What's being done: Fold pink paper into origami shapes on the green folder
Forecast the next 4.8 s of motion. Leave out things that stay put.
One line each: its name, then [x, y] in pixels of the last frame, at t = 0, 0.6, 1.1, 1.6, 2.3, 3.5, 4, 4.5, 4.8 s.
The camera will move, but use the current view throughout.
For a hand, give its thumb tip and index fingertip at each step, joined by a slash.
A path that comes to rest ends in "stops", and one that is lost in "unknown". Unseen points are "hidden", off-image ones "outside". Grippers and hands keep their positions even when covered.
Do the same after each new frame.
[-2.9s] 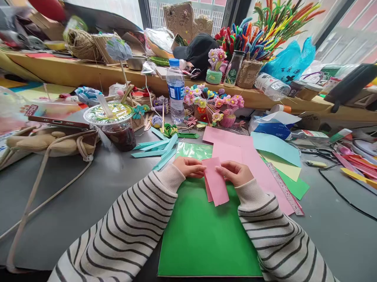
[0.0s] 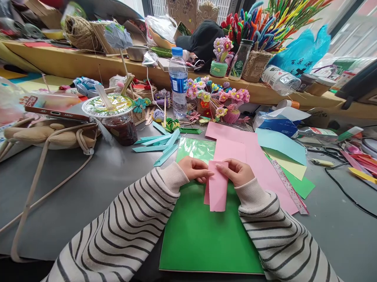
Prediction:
small folded pink paper: [217, 186] [215, 188] [214, 189] [215, 190] [215, 191] [216, 192] [219, 188] [217, 170] [218, 170]
left hand: [216, 174]/[212, 176] [215, 174]/[213, 177] [217, 171]/[216, 171] [218, 173]/[215, 175] [220, 173]/[217, 173] [219, 172]/[217, 176] [221, 181]/[216, 183] [216, 164]/[213, 167] [217, 165]/[214, 168]

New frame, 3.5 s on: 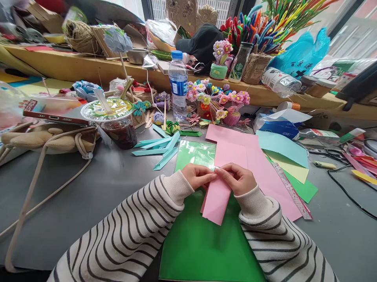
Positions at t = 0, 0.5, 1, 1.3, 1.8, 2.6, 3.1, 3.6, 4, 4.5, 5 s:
small folded pink paper: [217, 197] [220, 193] [218, 174] [219, 174] [219, 175] [220, 179] [220, 182] [221, 184] [220, 185] [221, 186] [219, 182]
left hand: [221, 176]/[218, 180] [223, 186]/[217, 188] [217, 168]/[213, 171] [218, 170]/[215, 172] [218, 170]/[215, 173] [218, 170]/[214, 172] [217, 172]/[215, 173] [217, 171]/[216, 173] [218, 171]/[214, 173] [218, 172]/[214, 174] [215, 168]/[211, 170]
right hand: [217, 171]/[218, 174] [222, 167]/[221, 171] [216, 172]/[217, 174] [215, 172]/[219, 177] [220, 167]/[221, 176] [221, 167]/[230, 181] [224, 166]/[231, 181] [224, 166]/[232, 182] [223, 168]/[231, 182] [224, 167]/[227, 180] [222, 167]/[224, 173]

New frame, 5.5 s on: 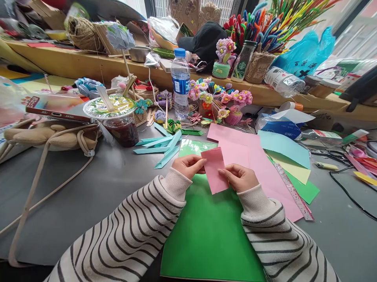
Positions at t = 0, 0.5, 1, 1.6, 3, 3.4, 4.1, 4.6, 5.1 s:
small folded pink paper: [215, 170] [215, 171] [214, 169] [213, 165] [217, 172] [215, 169] [220, 173] [233, 165] [219, 182]
left hand: [211, 160]/[208, 162] [211, 160]/[208, 162] [209, 158]/[207, 160] [210, 159]/[207, 160] [214, 164]/[215, 167] [211, 160]/[210, 163] [215, 166]/[213, 168] [204, 154]/[203, 155] [216, 172]/[215, 174]
right hand: [219, 170]/[220, 173] [219, 170]/[220, 175] [218, 171]/[220, 176] [220, 170]/[224, 176] [234, 165]/[231, 167] [238, 159]/[233, 159] [233, 163]/[229, 165] [244, 159]/[240, 160] [223, 171]/[220, 171]

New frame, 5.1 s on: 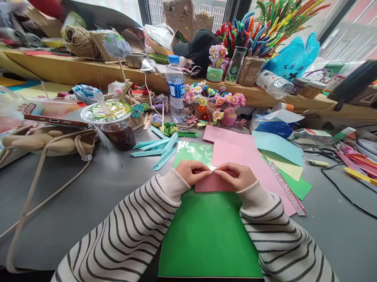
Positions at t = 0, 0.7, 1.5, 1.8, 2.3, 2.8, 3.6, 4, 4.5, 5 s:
small folded pink paper: [214, 182] [210, 176] [226, 169] [213, 179] [209, 176] [216, 177] [205, 160] [208, 163] [210, 167] [212, 179]
left hand: [211, 172]/[211, 174] [206, 168]/[204, 170] [199, 161]/[200, 161] [209, 167]/[211, 167] [207, 168]/[207, 170] [203, 162]/[203, 163] [200, 156]/[198, 157] [209, 168]/[205, 149] [216, 180]/[210, 154] [220, 180]/[218, 162]
right hand: [218, 171]/[216, 171] [232, 162]/[229, 161] [233, 163]/[231, 164] [220, 170]/[217, 172] [234, 161]/[230, 160] [225, 167]/[223, 170] [237, 158]/[234, 160] [222, 166]/[222, 173] [224, 165]/[223, 171] [220, 170]/[219, 174]

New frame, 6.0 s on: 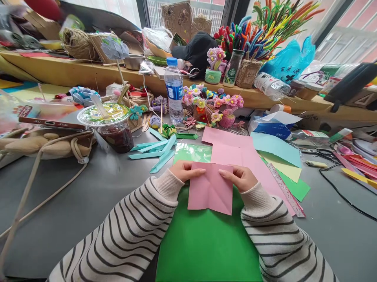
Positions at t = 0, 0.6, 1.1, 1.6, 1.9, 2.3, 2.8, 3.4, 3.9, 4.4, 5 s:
small folded pink paper: [210, 188] [207, 186] [216, 190] [203, 175] [202, 184] [193, 196] [199, 191] stops
patterned metal ruler: [286, 190] [286, 190] [286, 190] [286, 190] [286, 190] [274, 168] [243, 179] [232, 182] [235, 185] [225, 182] [218, 170]
left hand: [207, 171]/[205, 175] [203, 158]/[210, 173] [209, 174]/[206, 173] [195, 158]/[193, 161] [196, 164]/[195, 166] [200, 174]/[201, 172] [205, 182]/[207, 165] [214, 205]/[209, 169] unknown
right hand: [223, 169]/[219, 175] [213, 174]/[213, 178] [216, 174]/[216, 179] [231, 178]/[232, 182] [270, 174]/[274, 172] [277, 175]/[275, 171] [238, 163]/[236, 163] [227, 170]/[225, 164] [223, 172]/[220, 167] [221, 181]/[219, 174] [220, 170]/[216, 169]

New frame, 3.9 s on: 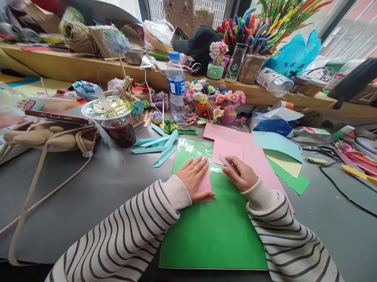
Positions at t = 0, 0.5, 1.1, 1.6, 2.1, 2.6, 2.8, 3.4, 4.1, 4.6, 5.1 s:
patterned metal ruler: [237, 174] [226, 173] [220, 161] [215, 162] [212, 163] [212, 168] [213, 171] [235, 180] [236, 187] [235, 192] [235, 199]
right hand: [224, 167]/[220, 162] [222, 176]/[220, 168] [221, 165]/[217, 163] [217, 166]/[215, 167] [217, 166]/[212, 164] [216, 170]/[212, 168] [217, 172]/[212, 170] [216, 175]/[211, 174] [216, 184]/[211, 183] [216, 189]/[211, 188] [217, 197]/[211, 195]

